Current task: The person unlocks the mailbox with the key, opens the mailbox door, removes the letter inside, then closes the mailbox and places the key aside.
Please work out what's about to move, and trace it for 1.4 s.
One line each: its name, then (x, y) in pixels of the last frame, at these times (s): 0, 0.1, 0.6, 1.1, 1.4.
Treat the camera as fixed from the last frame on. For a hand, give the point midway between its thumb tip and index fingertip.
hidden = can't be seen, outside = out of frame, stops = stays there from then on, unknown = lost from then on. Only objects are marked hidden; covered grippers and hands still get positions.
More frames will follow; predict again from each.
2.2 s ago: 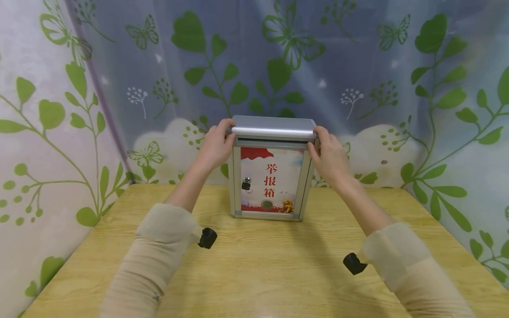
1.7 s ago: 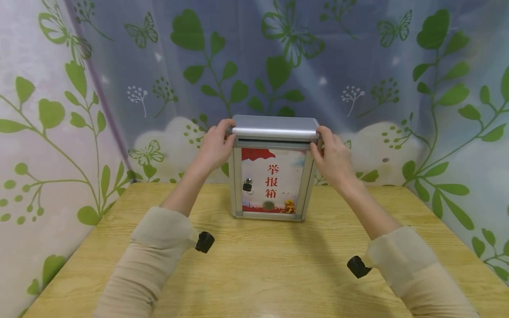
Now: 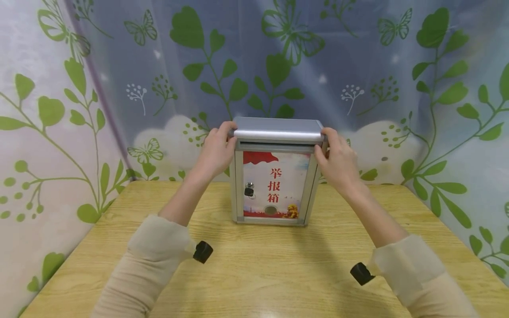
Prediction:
left hand: (238, 133) (238, 134) (238, 137) (248, 136) (259, 133)

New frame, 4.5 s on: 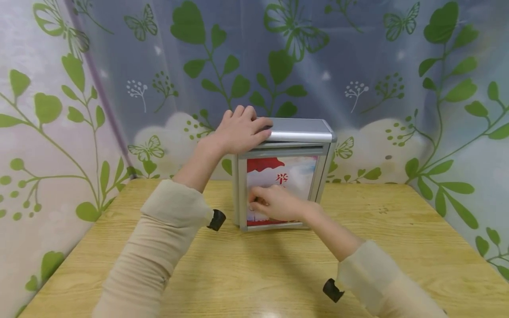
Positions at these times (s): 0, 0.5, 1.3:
right hand: (251, 204) (257, 214) (301, 241)

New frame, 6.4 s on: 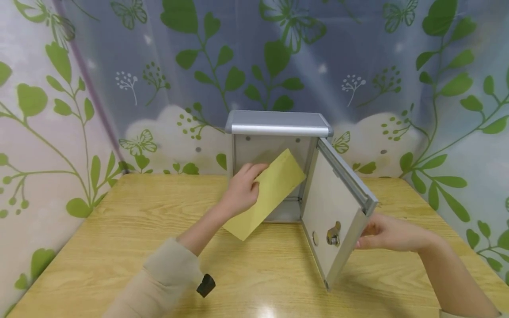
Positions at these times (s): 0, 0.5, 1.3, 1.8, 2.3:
yellow envelope: (265, 194) (255, 209) (248, 233) (257, 248) (260, 265)
left hand: (262, 174) (257, 185) (262, 204) (267, 216) (269, 235)

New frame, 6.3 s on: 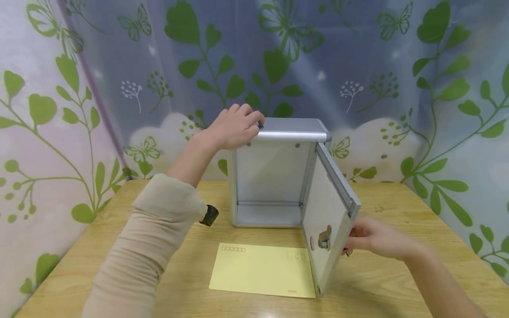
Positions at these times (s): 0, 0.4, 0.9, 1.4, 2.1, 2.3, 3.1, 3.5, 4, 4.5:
black-headed keys on a ring: hidden (295, 240) (265, 223) (252, 206) (249, 190) stops

